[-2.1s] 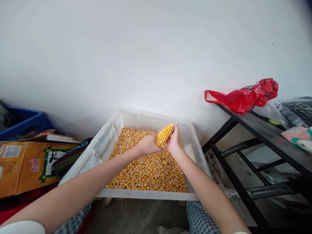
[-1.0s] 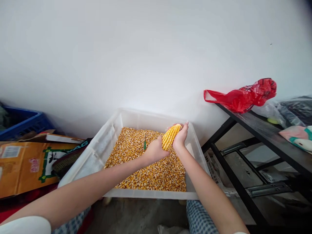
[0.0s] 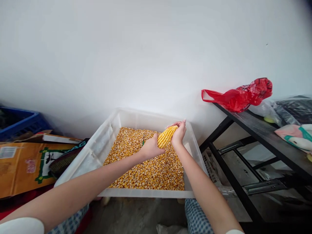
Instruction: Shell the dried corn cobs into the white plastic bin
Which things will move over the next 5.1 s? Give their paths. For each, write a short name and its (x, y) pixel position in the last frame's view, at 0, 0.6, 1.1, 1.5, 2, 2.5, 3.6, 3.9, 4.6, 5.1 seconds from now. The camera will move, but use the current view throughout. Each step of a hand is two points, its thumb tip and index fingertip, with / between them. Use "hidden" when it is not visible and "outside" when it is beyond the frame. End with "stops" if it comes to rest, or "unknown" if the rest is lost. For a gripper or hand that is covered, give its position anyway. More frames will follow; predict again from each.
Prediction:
dried yellow corn cob: (165, 138) (160, 138) (163, 139) (163, 136) (162, 139) (161, 135) (159, 135) (155, 133) stops
left hand: (163, 150)/(160, 141) (161, 148)/(158, 140) (164, 152)/(163, 145) (165, 150)/(165, 145) (161, 152)/(160, 141) (164, 146)/(161, 137) (161, 143)/(157, 135) (160, 141)/(157, 137) (158, 142)/(157, 135) (158, 142)/(157, 135)
right hand: (185, 121)/(176, 125) (179, 126)/(172, 126) (183, 123)/(172, 127) (183, 120)/(173, 126) (177, 125)/(169, 128) (176, 120)/(167, 125) (174, 121)/(166, 124) (164, 126)/(163, 123) (164, 124)/(162, 122) (165, 123)/(162, 123)

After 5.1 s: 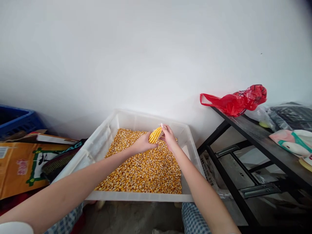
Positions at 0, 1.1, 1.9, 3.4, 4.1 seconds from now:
dried yellow corn cob: (155, 136) (161, 141) stops
left hand: (158, 145)/(156, 137) (161, 153)/(161, 143) (161, 153)/(161, 146) (159, 149)/(158, 143) (163, 153)/(163, 147)
right hand: (165, 125)/(161, 125) (179, 125)/(170, 130) (175, 125)/(167, 130) (177, 127)/(171, 130) (175, 123)/(169, 131)

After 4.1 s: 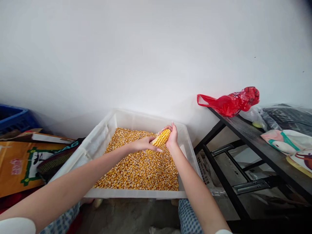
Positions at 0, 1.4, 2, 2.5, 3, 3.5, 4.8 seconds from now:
dried yellow corn cob: (160, 139) (160, 141) (157, 137) (155, 146) (157, 146) (157, 146) (160, 147)
left hand: (161, 152)/(161, 146) (163, 148)/(162, 147) (159, 144)/(156, 141) (156, 142)/(160, 151) (156, 145)/(165, 151) (157, 144)/(165, 150) (163, 151)/(164, 151)

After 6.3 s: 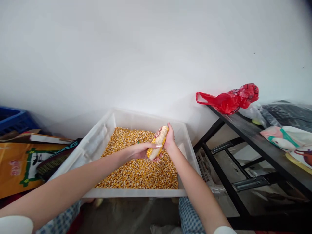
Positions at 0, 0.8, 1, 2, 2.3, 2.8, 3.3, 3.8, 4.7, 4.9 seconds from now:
dried yellow corn cob: (158, 143) (160, 139) (158, 137) (151, 134) (150, 134) (151, 137) (150, 138) (150, 138) (150, 134) (149, 135)
left hand: (159, 148)/(162, 150) (159, 151)/(159, 146) (158, 147)/(157, 138) (153, 138)/(155, 138) (151, 138)/(154, 140) (152, 144)/(153, 146) (150, 144)/(152, 147) (149, 142)/(152, 146) (153, 138)/(154, 133) (153, 138)/(155, 134)
right hand: (169, 123)/(163, 131) (173, 128)/(164, 132) (170, 129)/(161, 128) (156, 128)/(160, 119) (160, 125)/(159, 121) (160, 124)/(157, 120) (159, 125)/(157, 121) (161, 124)/(157, 123) (157, 126)/(159, 122) (157, 123)/(159, 124)

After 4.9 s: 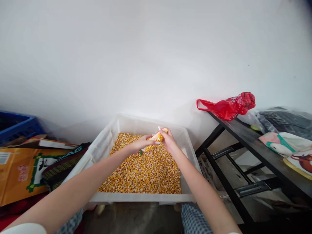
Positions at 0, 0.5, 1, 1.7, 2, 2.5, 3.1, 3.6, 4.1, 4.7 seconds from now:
left hand: (158, 143)/(159, 139) (158, 146)/(159, 143) (158, 147)/(158, 144) (155, 143)/(157, 145) (157, 143)/(154, 146) (159, 146)/(156, 144) (156, 141)/(157, 143) (156, 140)/(157, 143) (160, 146)/(157, 148) (157, 140)/(158, 144)
right hand: (162, 129)/(163, 129) (160, 136)/(162, 131) (158, 139)/(162, 132) (162, 135)/(161, 133) (161, 135)/(160, 135) (160, 134)/(162, 135) (161, 137)/(159, 134) (162, 133)/(158, 136) (160, 136)/(160, 137) (159, 137)/(159, 136)

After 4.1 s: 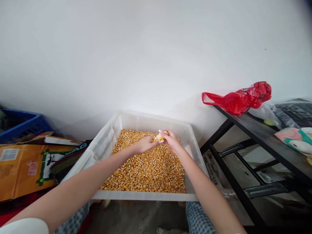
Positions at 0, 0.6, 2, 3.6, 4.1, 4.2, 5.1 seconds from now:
left hand: (162, 143)/(158, 145) (158, 137)/(160, 140) unknown
right hand: (162, 133)/(162, 133) (160, 133)/(161, 133) (159, 134)/(161, 129) (169, 128)/(169, 129) (165, 131)/(164, 129) (164, 131)/(162, 129) (172, 128)/(169, 126)

